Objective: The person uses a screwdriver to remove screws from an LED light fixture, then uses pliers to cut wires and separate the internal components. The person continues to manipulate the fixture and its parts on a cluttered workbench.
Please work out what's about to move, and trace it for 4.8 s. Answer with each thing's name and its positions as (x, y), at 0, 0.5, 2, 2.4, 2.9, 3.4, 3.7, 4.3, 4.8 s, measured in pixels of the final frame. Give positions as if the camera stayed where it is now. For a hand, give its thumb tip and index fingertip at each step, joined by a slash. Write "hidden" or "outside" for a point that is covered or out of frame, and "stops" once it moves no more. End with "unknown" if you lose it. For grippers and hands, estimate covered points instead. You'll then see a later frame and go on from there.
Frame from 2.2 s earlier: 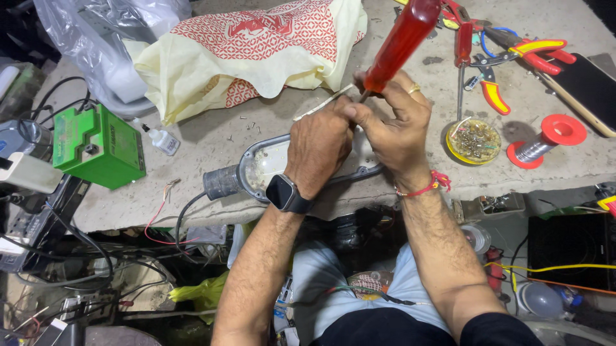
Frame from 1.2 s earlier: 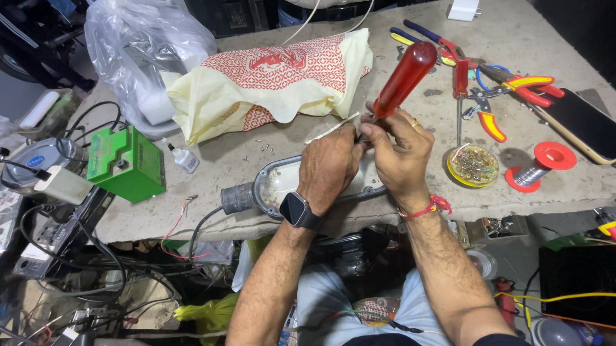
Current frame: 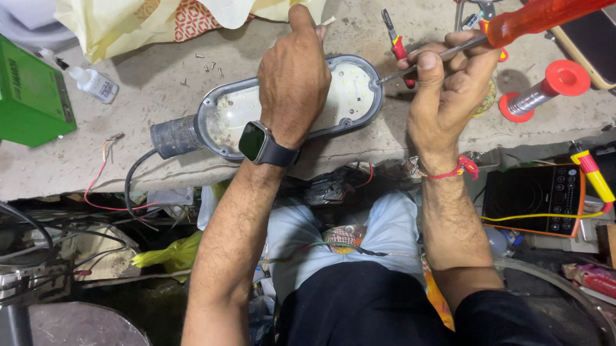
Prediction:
grey oval LED light fixture: (274, 111) (274, 111) (272, 112) (268, 106) (265, 106) (263, 109) (253, 105) (258, 99) (258, 106)
clear plastic lamp cover: (292, 106) (292, 106) (291, 107) (289, 102) (287, 101) (284, 105) (278, 100) stops
long screwdriver with translucent red handle: (501, 33) (478, 14) outside outside outside outside outside outside outside
left hand: (322, 30)/(306, 28) (338, 46)/(323, 14) (392, 82)/(378, 72) (386, 78)/(375, 66) (392, 76)/(383, 59) (391, 68)/(376, 64) (388, 66)/(375, 66) (387, 61)/(382, 58) (392, 71)/(378, 55)
right hand: (429, 55)/(453, 40) (404, 47)/(429, 41) outside outside outside outside outside outside (403, 27)/(411, 5)

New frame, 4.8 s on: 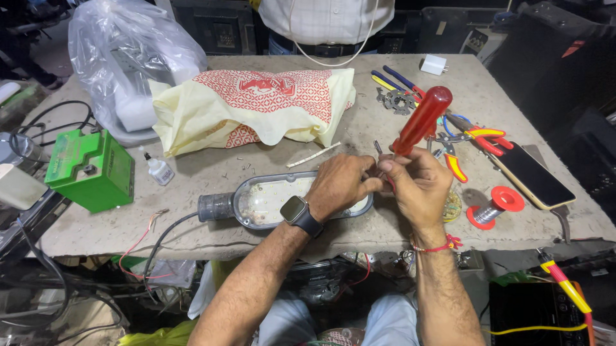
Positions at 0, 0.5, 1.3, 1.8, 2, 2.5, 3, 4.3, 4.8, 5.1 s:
grey oval LED light fixture: (287, 200) (286, 202) (288, 199) (290, 207) (290, 207) (260, 215) (273, 206) (314, 190) (301, 186) (301, 186)
clear plastic lamp cover: (302, 198) (300, 199) (304, 198) (306, 205) (306, 205) (287, 208) (294, 201) (320, 194) (315, 181) (315, 182)
long screwdriver with translucent red handle: (407, 140) (421, 141) (431, 141) (433, 139) (389, 167) (362, 152) stops
left hand: (383, 186)/(373, 175) (385, 189)/(375, 176) (374, 188)/(369, 181) (362, 159)/(348, 158) (317, 156)/(312, 158) (221, 236)/(203, 194) (225, 217)/(215, 193) (239, 210)/(245, 185) (255, 228)/(257, 168) (312, 210)/(280, 165)
right hand: (389, 161)/(393, 149) (389, 163)/(398, 147) (397, 162)/(401, 149) (434, 149)/(435, 146) (396, 181)/(402, 173) (320, 218)/(319, 173) (277, 239)/(272, 176) (416, 148)/(425, 144) (388, 150)/(403, 151) (394, 159)/(403, 150)

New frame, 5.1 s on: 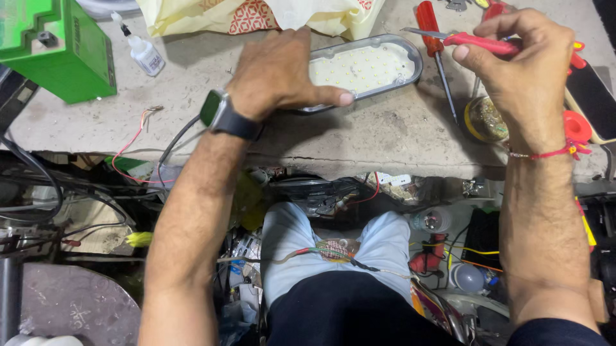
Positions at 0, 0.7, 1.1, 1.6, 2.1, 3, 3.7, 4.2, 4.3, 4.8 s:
grey oval LED light fixture: (332, 75) (307, 90) (307, 92) (308, 96) (320, 100) (331, 94) (323, 98) (298, 96) (303, 92) (314, 90)
clear plastic lamp cover: (346, 73) (325, 88) (326, 90) (327, 94) (336, 100) (345, 93) (340, 98) (310, 96) (314, 92) (321, 91)
slim knife with red and yellow handle: (472, 41) (443, 91) (416, 40) (385, 57) (353, 6) (373, 2) (443, 24) (338, 73) (339, 71) (327, 92)
left hand: (337, 111)/(301, 46) (307, 132)/(308, 51) (309, 132)/(308, 52) (305, 125)/(307, 55) (301, 111)/(313, 61) (365, 117)/(351, 62) (359, 110)/(346, 68) (361, 113)/(356, 96) (362, 118)/(360, 112) (369, 129)/(369, 134)
right hand: (464, 47)/(482, 35) (417, 108)/(428, 102) (375, 53)/(386, 45) (353, 65)/(359, 59) (344, 39)/(356, 49) (359, 34)/(361, 47) (405, 40)/(402, 43) (300, 74)/(309, 65) (303, 73)/(309, 66) (302, 84)/(302, 75)

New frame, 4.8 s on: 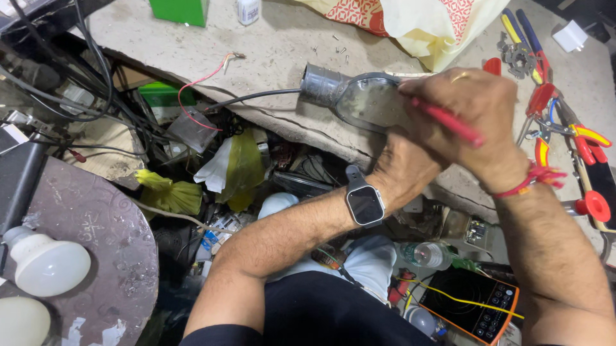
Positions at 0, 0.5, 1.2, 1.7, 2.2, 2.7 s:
grey oval LED light fixture: (390, 108) (410, 106) (398, 93) (404, 92) (394, 90) (429, 111)
clear plastic lamp cover: (393, 111) (435, 115) (446, 99) (463, 100) (460, 99) (492, 114)
slim knife with red and yellow handle: (438, 115) (470, 19) (505, 102) (514, 104) (528, 107) (549, 111)
left hand: (422, 161)/(420, 166) (449, 119)/(458, 90) (423, 143)/(447, 68) (428, 151)/(447, 69) (351, 77)/(352, 41) (346, 121)/(372, 71)
right hand: (403, 99)/(409, 91) (417, 64)/(411, 52) (490, 121)/(505, 109) (433, 146)/(473, 74) (423, 115)/(457, 76) (356, 76)/(385, 76)

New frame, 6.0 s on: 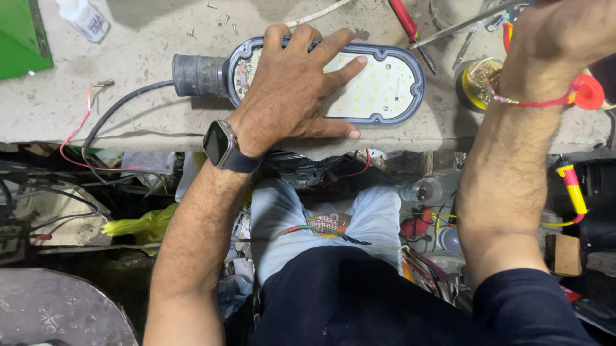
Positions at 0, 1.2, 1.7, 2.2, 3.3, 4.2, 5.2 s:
grey oval LED light fixture: (303, 82) (298, 83) (295, 84) (296, 80) (299, 63) (295, 72) (292, 77)
long screwdriver with translucent red handle: (501, 10) (484, 2) outside outside outside outside outside
left hand: (351, 143)/(358, 61) (349, 147)/(362, 66) (346, 147)/(359, 70) (350, 141)/(357, 67) (430, 29)/(413, 28) (415, 46)/(405, 38) (417, 50)/(398, 36)

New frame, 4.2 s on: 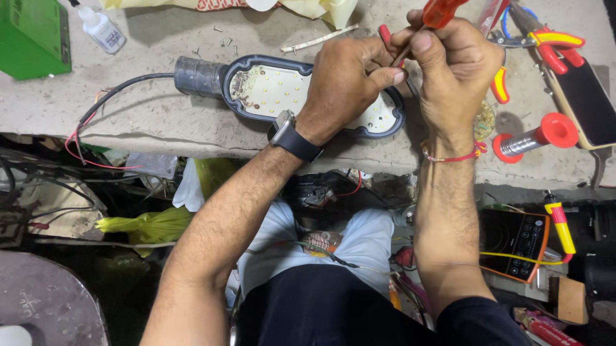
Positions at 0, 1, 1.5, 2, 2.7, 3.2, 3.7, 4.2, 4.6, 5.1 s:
grey oval LED light fixture: (294, 91) (291, 96) (297, 85) (305, 85) (296, 94) (288, 92) (286, 92) (286, 97) (295, 96) (292, 96)
long screwdriver with translucent red handle: (433, 19) (420, 26) (405, 54) (424, 56) (452, 59) (478, 56) (465, 96) (438, 66) (473, 104) (467, 87)
left hand: (402, 76)/(393, 68) (403, 79)/(386, 66) (387, 80)/(381, 61) (384, 75)/(381, 71) (366, 108)/(351, 52) (351, 144)/(341, 62) (354, 138)/(364, 79) (381, 123)/(378, 115) (375, 167)/(393, 98) (377, 138)/(386, 123)
right hand: (416, 36)/(417, 26) (398, 27)/(414, 19) (413, 40)/(423, 16) unknown

